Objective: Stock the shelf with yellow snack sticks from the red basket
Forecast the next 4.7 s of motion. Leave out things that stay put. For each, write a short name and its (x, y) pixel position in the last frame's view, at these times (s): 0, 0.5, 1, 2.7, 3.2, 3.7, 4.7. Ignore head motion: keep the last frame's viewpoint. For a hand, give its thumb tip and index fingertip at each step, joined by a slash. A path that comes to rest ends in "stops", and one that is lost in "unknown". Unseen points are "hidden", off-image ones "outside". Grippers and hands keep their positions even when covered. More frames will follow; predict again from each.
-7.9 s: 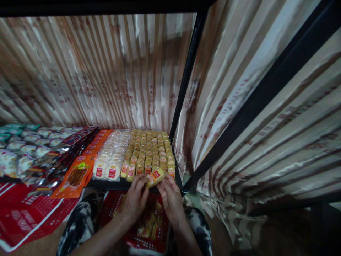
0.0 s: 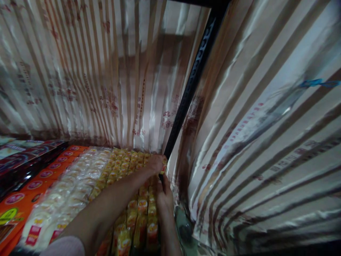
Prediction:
yellow snack stick with red label: hidden hidden hidden hidden hidden outside (146, 225)

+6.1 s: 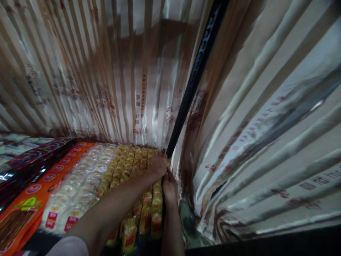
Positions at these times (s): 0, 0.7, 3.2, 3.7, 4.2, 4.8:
left hand: (165, 163)/(168, 161) (152, 189)/(159, 186) unknown
right hand: (167, 173)/(164, 168) (170, 197)/(170, 184) outside outside outside outside

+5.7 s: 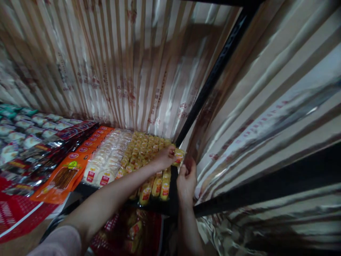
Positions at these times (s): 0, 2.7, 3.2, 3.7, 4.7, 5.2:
yellow snack stick with red label: hidden hidden hidden (122, 220) (144, 228) (175, 185)
left hand: (175, 158)/(176, 152) (113, 210)/(112, 208) (118, 206)/(115, 207) unknown

